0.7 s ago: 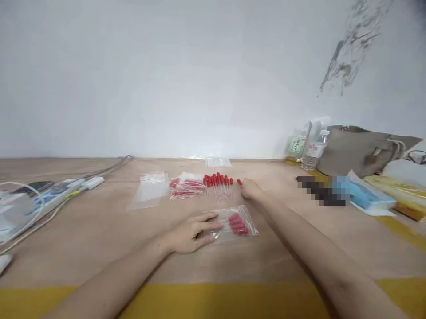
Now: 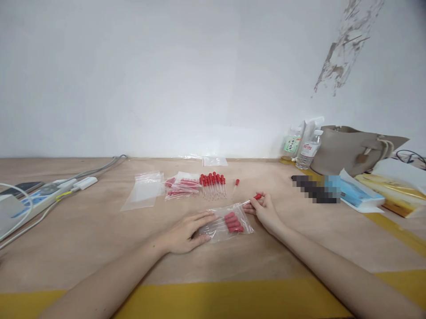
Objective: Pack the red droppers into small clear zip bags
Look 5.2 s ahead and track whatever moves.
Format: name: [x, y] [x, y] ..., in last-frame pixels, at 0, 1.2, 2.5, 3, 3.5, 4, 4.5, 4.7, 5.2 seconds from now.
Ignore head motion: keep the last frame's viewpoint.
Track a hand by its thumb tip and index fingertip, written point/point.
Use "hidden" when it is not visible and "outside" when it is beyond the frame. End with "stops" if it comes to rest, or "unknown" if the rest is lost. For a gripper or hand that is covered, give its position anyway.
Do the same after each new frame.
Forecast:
clear zip bag: [228, 222] [227, 222] [246, 181] [244, 182] [242, 184] stops
clear zip bag: [141, 195] [141, 195] [141, 195] [140, 190] [188, 190] [219, 220] stops
red-bulb dropper: [252, 200] [227, 212] hidden hidden hidden hidden hidden hidden hidden
red-bulb dropper: [236, 186] [236, 186] [236, 186] [236, 186] [227, 186] [233, 178] [245, 199] [233, 210] [226, 219]
left hand: [209, 237]/[219, 216] [209, 237]/[218, 216] [160, 188]/[159, 184] [151, 193]/[150, 198] [186, 202]/[194, 190] [206, 236]/[216, 224] [206, 238]/[217, 223] [206, 236]/[217, 217] [206, 237]/[218, 217]
right hand: [248, 197]/[257, 194] [234, 209]/[234, 208] [257, 178]/[254, 177] unknown

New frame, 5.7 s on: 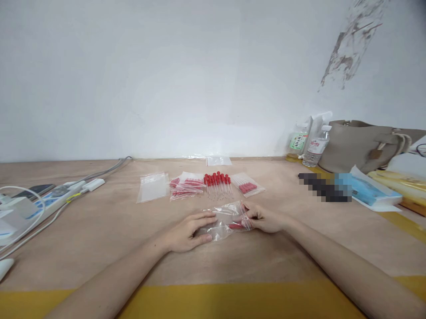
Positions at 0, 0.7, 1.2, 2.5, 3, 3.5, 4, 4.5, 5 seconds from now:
red-bulb dropper: hidden [227, 183] [245, 176] [231, 225] stops
red-bulb dropper: hidden hidden hidden hidden [227, 184] [260, 195] [254, 204] [232, 219] [229, 221]
left hand: [211, 238]/[219, 219] [211, 239]/[223, 228] unknown
right hand: [244, 226]/[241, 228] [225, 177]/[226, 174] [244, 169]/[245, 167] [248, 192]/[248, 194] [226, 187]/[227, 185] [257, 194]/[266, 183] [255, 199]/[264, 195] [244, 216]/[244, 216] [239, 191]/[239, 187]

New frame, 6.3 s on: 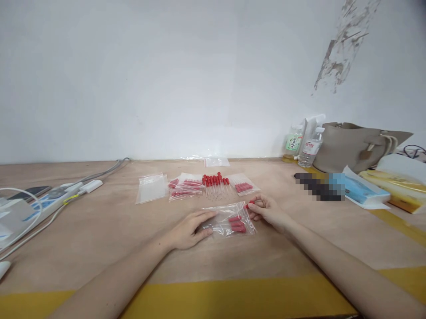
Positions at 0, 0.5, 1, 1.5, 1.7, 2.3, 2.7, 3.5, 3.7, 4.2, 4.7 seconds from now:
clear zip bag: [229, 220] [229, 220] [230, 220] [228, 220] [229, 219] [230, 220] [230, 220] [232, 221] [249, 194] [256, 185] [259, 184]
clear zip bag: hidden hidden hidden hidden hidden hidden hidden hidden [151, 189] [151, 185] [145, 175]
red-bulb dropper: [244, 208] [230, 217] [225, 213] [225, 213] [225, 213] [225, 213] hidden hidden hidden hidden hidden
red-bulb dropper: hidden hidden [228, 186] [226, 185] [238, 180] [246, 203] [236, 211] hidden hidden hidden hidden
left hand: [212, 231]/[219, 213] [213, 231]/[220, 214] [212, 231]/[221, 222] [211, 232]/[221, 219] [211, 232]/[222, 218] unknown
right hand: [247, 204]/[253, 203] [239, 210]/[237, 211] [243, 196]/[242, 196] [225, 188]/[225, 182] [234, 183]/[238, 172] [249, 197]/[253, 193] [242, 209]/[243, 208] [236, 206]/[239, 212] [259, 183]/[255, 185] [265, 187]/[271, 189] [227, 183]/[226, 183]

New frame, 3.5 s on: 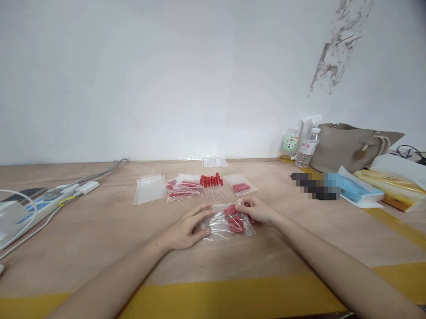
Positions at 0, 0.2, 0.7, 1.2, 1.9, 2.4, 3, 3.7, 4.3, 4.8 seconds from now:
clear zip bag: [228, 222] [245, 195] [253, 186] stops
clear zip bag: hidden [148, 190] [148, 187] [142, 177] [226, 223] stops
red-bulb dropper: hidden hidden hidden [222, 186] [229, 168] [251, 200] [240, 215] [228, 220] [226, 225] [226, 225]
left hand: [208, 229]/[215, 211] [184, 198]/[184, 186] [157, 195]/[156, 195] [144, 182]/[146, 178] [206, 237]/[215, 227] [208, 237]/[215, 224] [208, 236]/[216, 215] [211, 233]/[218, 220] [209, 230]/[218, 221] [210, 232]/[218, 224]
right hand: [233, 207]/[236, 212] [256, 184]/[251, 185] [262, 187]/[267, 189] [225, 183]/[224, 184] [228, 165]/[227, 164] [254, 189]/[261, 190] [247, 217]/[249, 210] [237, 219]/[234, 220] [230, 186]/[231, 183] [220, 189]/[218, 184]

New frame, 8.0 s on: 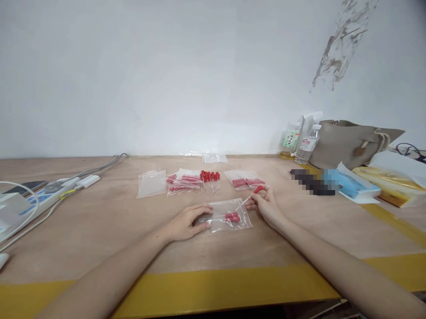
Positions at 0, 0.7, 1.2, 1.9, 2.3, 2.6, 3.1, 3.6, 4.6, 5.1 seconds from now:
red-bulb dropper: [250, 197] [240, 206] [233, 210] [225, 214] [225, 214] [225, 214] [225, 214] hidden hidden hidden
red-bulb dropper: hidden hidden hidden [219, 181] [229, 177] [238, 174] [246, 199] [231, 206] [220, 206] [220, 206]
red-bulb dropper: hidden hidden hidden hidden hidden hidden hidden hidden [217, 182] [235, 186]
right hand: [250, 194]/[259, 189] [247, 203]/[248, 202] [241, 210]/[240, 211] [226, 186]/[227, 187] unknown

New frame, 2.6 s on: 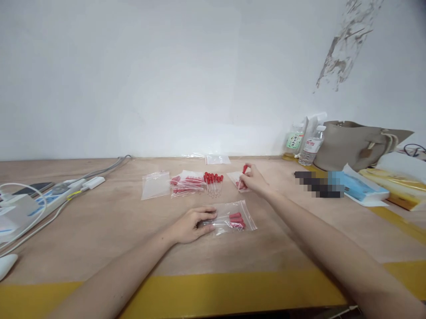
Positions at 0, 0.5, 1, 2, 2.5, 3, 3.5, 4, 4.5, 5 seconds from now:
clear zip bag: [232, 217] [232, 217] [229, 216] [232, 216] [230, 215] [231, 215] [230, 215] [230, 215] [231, 215] [250, 177]
red-bulb dropper: [242, 175] [250, 201] [235, 208] [226, 208] [226, 208] [226, 208] [226, 208] hidden hidden hidden
red-bulb dropper: hidden hidden hidden [221, 183] [239, 187] [259, 192] [245, 202] [236, 207] hidden hidden
right hand: [240, 179]/[242, 168] [252, 194]/[258, 193] [241, 208]/[242, 206] [232, 185]/[232, 187] unknown

